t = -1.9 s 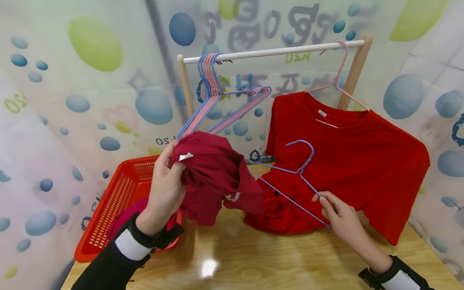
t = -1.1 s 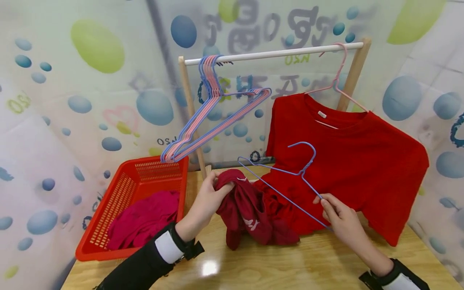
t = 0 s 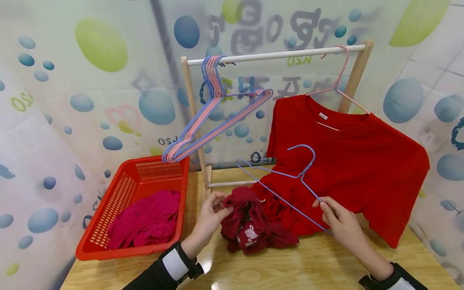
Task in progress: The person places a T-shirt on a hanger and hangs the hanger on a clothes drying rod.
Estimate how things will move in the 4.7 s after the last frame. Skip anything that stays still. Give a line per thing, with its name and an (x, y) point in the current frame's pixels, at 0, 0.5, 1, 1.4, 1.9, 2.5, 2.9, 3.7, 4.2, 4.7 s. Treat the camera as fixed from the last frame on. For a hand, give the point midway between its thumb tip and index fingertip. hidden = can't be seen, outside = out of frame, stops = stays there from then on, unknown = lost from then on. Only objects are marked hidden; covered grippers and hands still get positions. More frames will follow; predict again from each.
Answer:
maroon T-shirt: (251, 222) (247, 221) (236, 219) (233, 223) (232, 223) (231, 221) (230, 221) (229, 221) (229, 222) (231, 225)
blue wire hanger: (301, 176) (305, 176) (310, 174) (312, 176) (310, 183) (317, 185) (316, 189) (314, 192) stops
left hand: (236, 203) (229, 191) (219, 174) (220, 185) (216, 190) (209, 179) (208, 176) (211, 178) (213, 179) (217, 184)
right hand: (323, 205) (329, 204) (332, 203) (334, 206) (334, 212) (339, 214) (341, 215) (339, 220) (337, 221) (333, 220)

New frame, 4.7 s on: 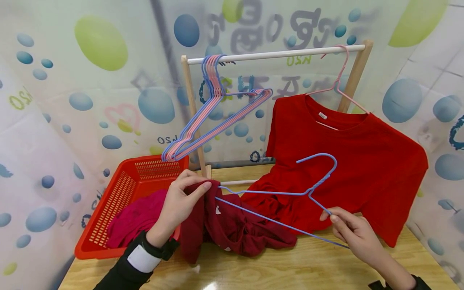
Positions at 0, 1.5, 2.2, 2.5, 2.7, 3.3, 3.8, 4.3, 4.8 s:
maroon T-shirt: (231, 224) (232, 227) (236, 228) (236, 227) (236, 228) (237, 229) stops
blue wire hanger: (310, 192) (304, 193) (296, 191) (294, 189) (294, 190) (291, 192) (286, 193) (279, 192) (273, 192)
left hand: (216, 183) (227, 195) (230, 197) (231, 195) (232, 195) (234, 197) (237, 197) (239, 198) (242, 198)
right hand: (332, 219) (328, 215) (322, 212) (321, 211) (321, 211) (318, 211) (314, 211) (308, 210) (304, 210)

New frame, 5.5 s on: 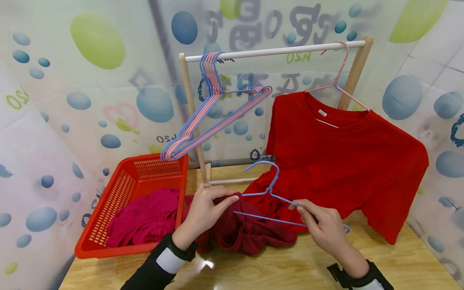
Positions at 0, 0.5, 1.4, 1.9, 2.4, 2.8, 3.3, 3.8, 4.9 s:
maroon T-shirt: (240, 230) (240, 230) (242, 229) (242, 228) (236, 223) (233, 218) (232, 217) (245, 216) (266, 206)
blue wire hanger: (269, 190) (266, 191) (262, 194) (257, 191) (245, 178) (233, 173) (223, 168) (215, 165) (219, 173)
left hand: (244, 196) (248, 195) (255, 196) (254, 195) (244, 183) (235, 179) (226, 174) (219, 173) (224, 182)
right hand: (301, 209) (298, 209) (291, 210) (289, 205) unknown

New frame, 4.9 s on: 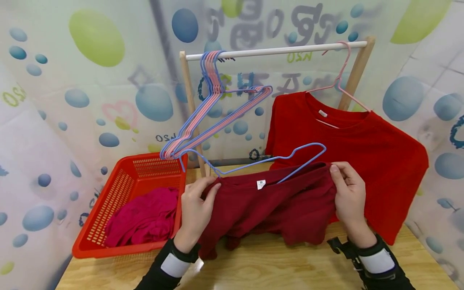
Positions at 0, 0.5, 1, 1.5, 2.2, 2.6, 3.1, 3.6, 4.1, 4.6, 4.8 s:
maroon T-shirt: (266, 206) (270, 209) (270, 212) (268, 214) (263, 216) (261, 218) stops
blue wire hanger: (219, 173) (224, 180) (228, 183) (230, 184) (232, 182) (234, 182) (241, 184) (244, 183) (246, 183) stops
left hand: (224, 182) (229, 187) (232, 191) (233, 192) (234, 189) (236, 188) (242, 190) (245, 190) stops
right hand: (335, 166) (345, 167) (344, 170) (336, 174) (321, 177) (316, 180) (309, 188) (306, 189) (299, 188) (294, 187) (293, 188)

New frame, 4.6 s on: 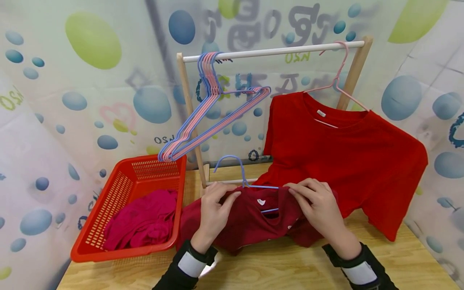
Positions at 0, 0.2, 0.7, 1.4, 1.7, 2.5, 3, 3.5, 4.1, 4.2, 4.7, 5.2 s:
maroon T-shirt: (260, 222) (259, 223) (258, 224) (257, 224) (257, 224) (257, 225) (250, 220) (250, 220) (252, 218) stops
blue wire hanger: (246, 184) (246, 185) (249, 186) (252, 186) (253, 187) (265, 182) (275, 178) (277, 177) (281, 175) (279, 175) (273, 176) (261, 171)
left hand: (246, 190) (247, 191) (249, 191) (251, 192) (253, 193) (258, 185) (213, 188) (203, 198) (212, 189) (221, 189) (226, 194) (217, 190)
right hand: (293, 188) (291, 189) (286, 189) (279, 189) (276, 190) (285, 185) (294, 181) (297, 180) (298, 179) (297, 180) (292, 182) (303, 182)

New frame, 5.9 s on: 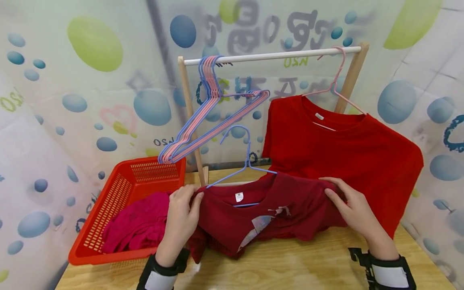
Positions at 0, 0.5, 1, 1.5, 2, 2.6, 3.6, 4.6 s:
maroon T-shirt: (260, 213) (263, 209) (268, 209) (267, 215) (264, 218) (269, 216) (265, 219) (268, 215)
blue wire hanger: (247, 165) (242, 163) (243, 162) (261, 170) (274, 172) (296, 169) (275, 174) (259, 172)
left hand: (208, 192) (206, 190) (207, 191) (218, 192) (223, 191) (203, 197) (229, 193) (218, 191)
right hand: (329, 184) (357, 175) (367, 180) (339, 183) (324, 189) (344, 183) (326, 188) (358, 194)

